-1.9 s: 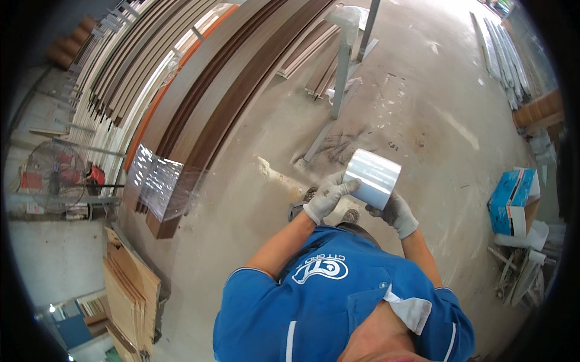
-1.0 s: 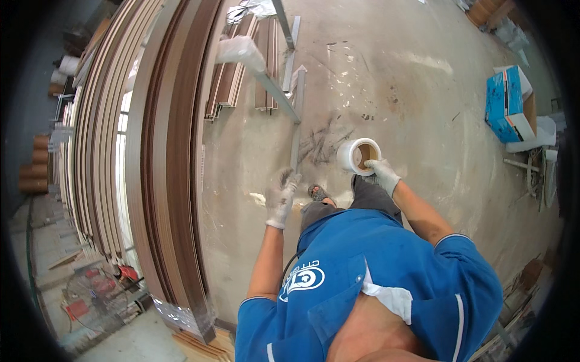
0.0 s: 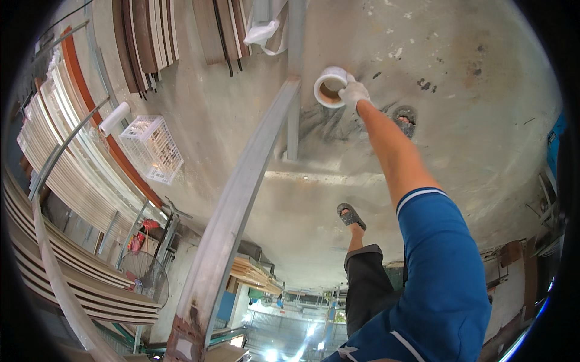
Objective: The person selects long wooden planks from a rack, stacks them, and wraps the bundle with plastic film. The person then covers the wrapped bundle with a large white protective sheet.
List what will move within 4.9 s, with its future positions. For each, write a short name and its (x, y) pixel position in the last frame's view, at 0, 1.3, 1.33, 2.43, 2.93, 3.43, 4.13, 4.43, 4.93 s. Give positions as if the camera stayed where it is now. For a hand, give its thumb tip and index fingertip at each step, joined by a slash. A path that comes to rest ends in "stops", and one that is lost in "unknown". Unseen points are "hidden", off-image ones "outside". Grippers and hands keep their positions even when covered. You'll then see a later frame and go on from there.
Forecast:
roll of clear plastic film: (333, 88) (456, 310) (456, 310) hidden hidden hidden hidden hidden hidden
right hand: (342, 91)/(348, 79) (491, 219)/(487, 206) (494, 219)/(490, 205) (557, 198)/(553, 200) unknown

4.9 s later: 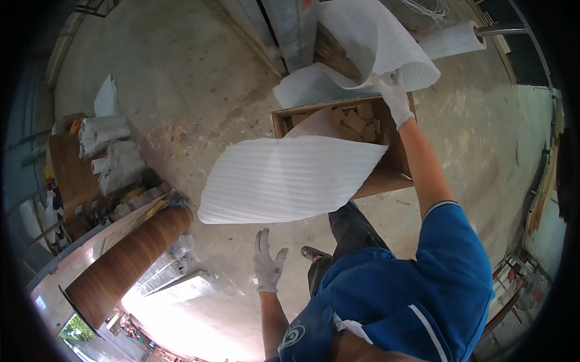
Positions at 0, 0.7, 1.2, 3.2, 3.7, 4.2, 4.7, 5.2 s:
large white foam sheet: (370, 50) (497, 158) outside (460, 324) (502, 322) (493, 315) (496, 313) (481, 321)
left hand: (286, 249)/(266, 229) (281, 220)/(226, 192) outside (512, 281)/(513, 282) (533, 288)/(533, 289) (517, 314)/(517, 316) (523, 291)/(525, 290) (530, 280)/(531, 277)

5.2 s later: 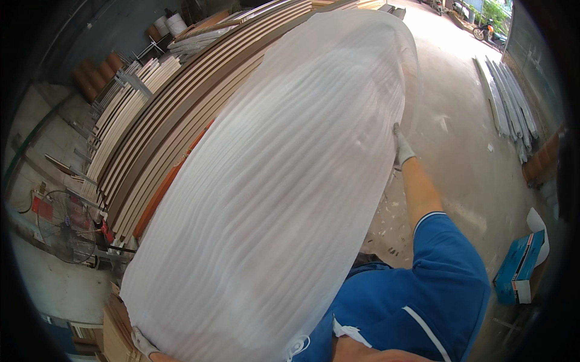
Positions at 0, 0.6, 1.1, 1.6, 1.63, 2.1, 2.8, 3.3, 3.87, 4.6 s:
large white foam sheet: (285, 186) (281, 184) (252, 237) (240, 243) (241, 242) (291, 191) (368, 75) (379, 45) (372, 43) (373, 52)
left hand: (133, 325)/(131, 326) (133, 332)/(131, 334) (138, 327)/(138, 328) (133, 327)/(133, 327) (134, 327)/(134, 326) (184, 255)/(168, 240) (227, 202)/(202, 203) (229, 211)/(202, 212) (219, 222)/(198, 233) (235, 181)/(212, 199)
right hand: (393, 123)/(386, 133) (387, 90)/(390, 88) (388, 61)/(386, 59) (378, 54)/(380, 58) (379, 56)/(380, 59) (389, 63)/(391, 61) (434, 65)/(435, 70) (391, 6)/outside (390, 11)/(395, 2) (426, 38)/(427, 37)

